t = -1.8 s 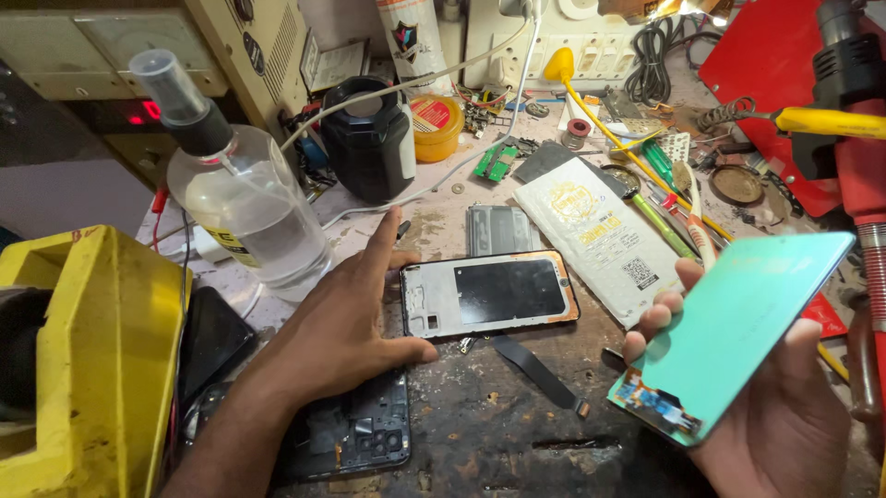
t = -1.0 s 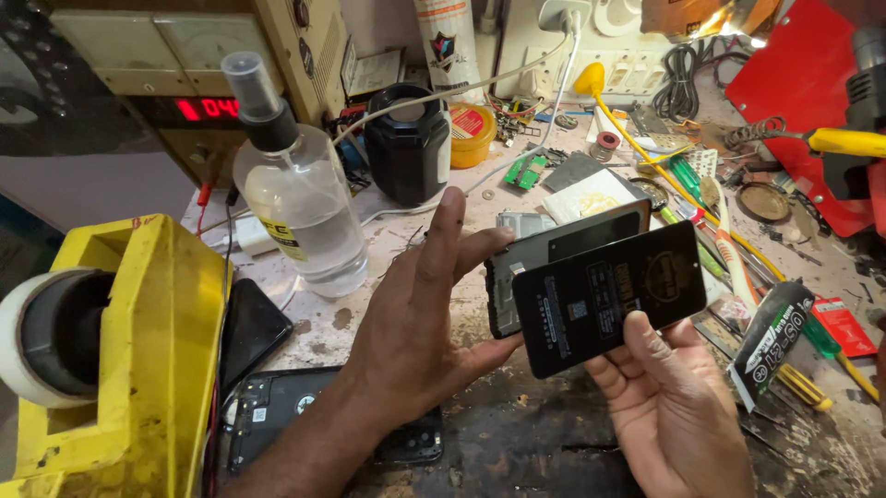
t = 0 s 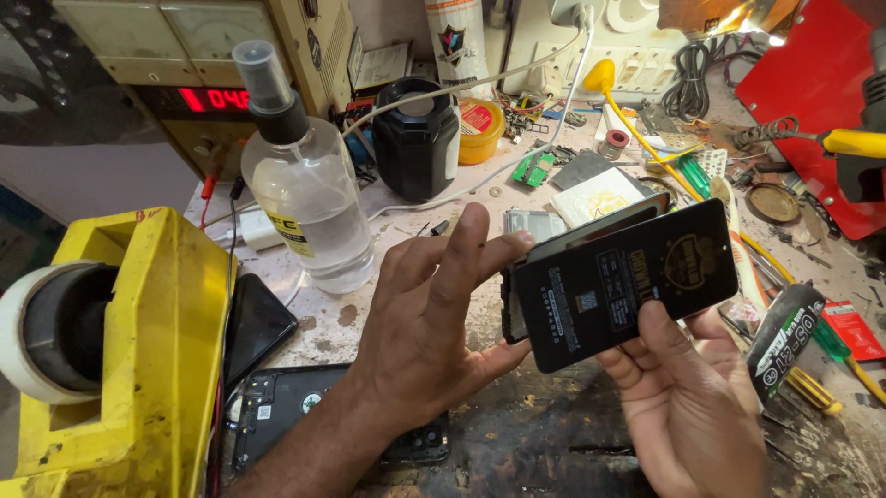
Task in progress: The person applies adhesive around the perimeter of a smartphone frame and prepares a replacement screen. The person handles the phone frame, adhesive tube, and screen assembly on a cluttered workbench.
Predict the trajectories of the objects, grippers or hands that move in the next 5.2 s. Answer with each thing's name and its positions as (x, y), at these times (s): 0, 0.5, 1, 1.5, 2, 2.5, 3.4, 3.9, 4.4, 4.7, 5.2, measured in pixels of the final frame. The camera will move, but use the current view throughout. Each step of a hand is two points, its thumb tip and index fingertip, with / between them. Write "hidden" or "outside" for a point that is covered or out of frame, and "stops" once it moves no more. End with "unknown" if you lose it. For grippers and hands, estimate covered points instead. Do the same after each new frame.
black replacement screen with gold print: (623, 285) (618, 278) (629, 276) (613, 281) (613, 283) (601, 286) (606, 285) (592, 273) (603, 232) (608, 242) (605, 256)
smartphone frame: (581, 242) (580, 233) (581, 229) (576, 231) (606, 235) (596, 252) (602, 261) (592, 269) (603, 232) (608, 242) (605, 256)
left hand: (526, 351)/(466, 211) (527, 359)/(453, 205) (542, 375)/(448, 197) (550, 386)/(440, 203) (555, 377)/(466, 206) (510, 316)/(417, 188) (510, 306)/(482, 246) (494, 285)/(479, 266) (503, 233)/(492, 217) (518, 244)/(503, 221) (515, 254)/(503, 239)
right hand: (662, 314)/(664, 297) (646, 308)/(650, 271) (642, 317)/(755, 265) (622, 308)/(720, 245) (618, 315)/(715, 257) (604, 307)/(695, 256) (604, 314)/(714, 271) (621, 299)/(698, 254) (755, 236)/(734, 219) (731, 231)/(709, 220) (714, 240)/(707, 230)

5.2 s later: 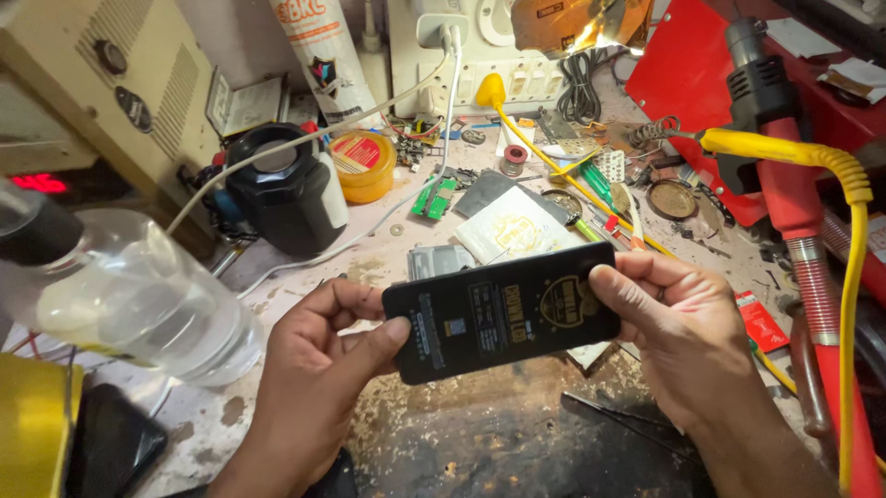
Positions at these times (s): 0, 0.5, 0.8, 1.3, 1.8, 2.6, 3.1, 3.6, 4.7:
black replacement screen with gold print: (501, 313) (495, 328) (492, 314) (493, 327) (438, 319) (497, 444) (494, 409) (499, 416) (503, 362)
smartphone frame: (501, 313) (495, 325) (492, 310) (492, 325) (438, 319) (497, 444) (490, 407) (486, 398) (501, 345)
left hand: (400, 330)/(389, 310) (386, 321)/(378, 296) (398, 329)/(385, 300) (397, 327)/(394, 304) (369, 326)/(373, 278) (476, 428)/(491, 407) (469, 415)/(477, 376) (457, 428)/(475, 401) (437, 393)/(440, 359)
right hand: (609, 277)/(603, 264) (580, 318)/(574, 298) (571, 311)/(567, 289) (572, 321)/(566, 303) (526, 344)/(512, 338) (496, 365)/(488, 291) (537, 317)/(525, 263) (537, 367)/(524, 338) (560, 344)/(563, 315)

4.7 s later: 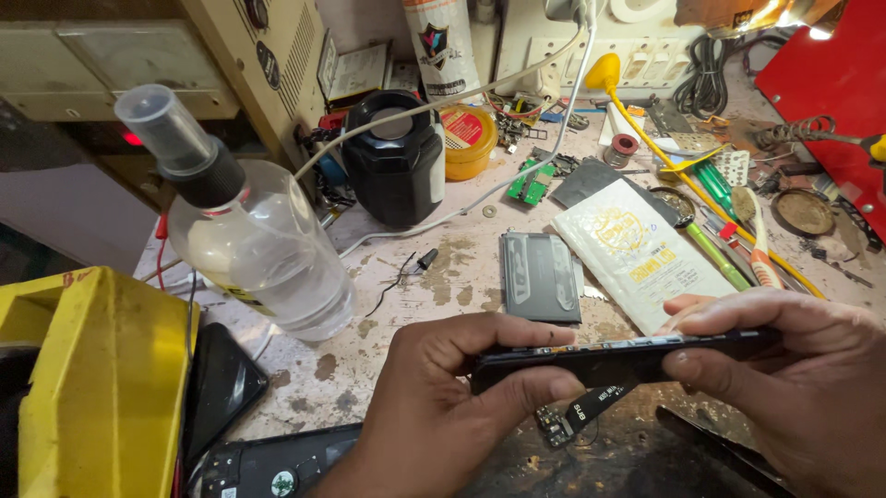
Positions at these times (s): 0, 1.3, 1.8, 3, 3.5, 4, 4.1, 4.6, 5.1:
black replacement screen with gold print: (623, 367) (609, 354) (580, 322) (614, 359) (627, 374) (623, 381) (621, 377) (635, 368) (604, 406)
smartphone frame: (623, 349) (609, 344) (580, 318) (614, 349) (627, 366) (623, 374) (621, 371) (635, 360) (604, 406)
left hand: (566, 389)/(566, 354) (539, 372)/(550, 344) (524, 335)/(515, 305) (586, 405)/(569, 368) (606, 421)/(596, 376) (610, 423)/(609, 375) (608, 424)/(612, 371) (616, 452)/(578, 314) (591, 391)/(593, 351)
right hand: (680, 357)/(687, 327) (660, 360)/(663, 331) (651, 342)/(646, 311) (639, 351)/(634, 314) (674, 375)/(663, 330) (696, 379)/(677, 344) (693, 373)/(676, 343) (725, 340)/(701, 310) (651, 287)/(620, 271)

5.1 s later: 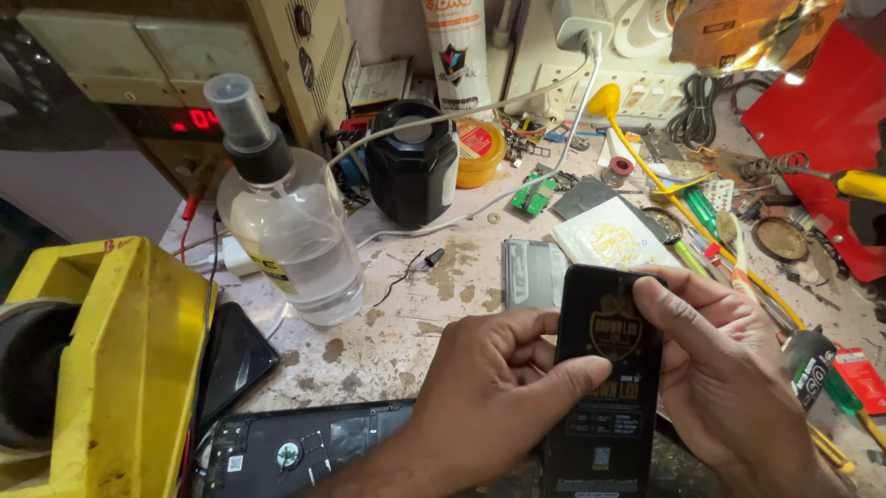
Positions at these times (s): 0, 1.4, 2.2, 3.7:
black replacement screen with gold print: (606, 387) (503, 256) (503, 245) hidden
smartphone frame: (606, 387) (506, 256) (505, 246) (576, 413)
white sleeve with gold print: (620, 242) (658, 272) (601, 429) (576, 456)
left hand: (598, 368)/(599, 336) (469, 245)/(460, 220) (471, 247)/(455, 220) (510, 453)/(502, 309)
right hand: (652, 285)/(625, 271) (647, 316)/(683, 261) (649, 496)/(632, 416) (663, 479)/(664, 443)

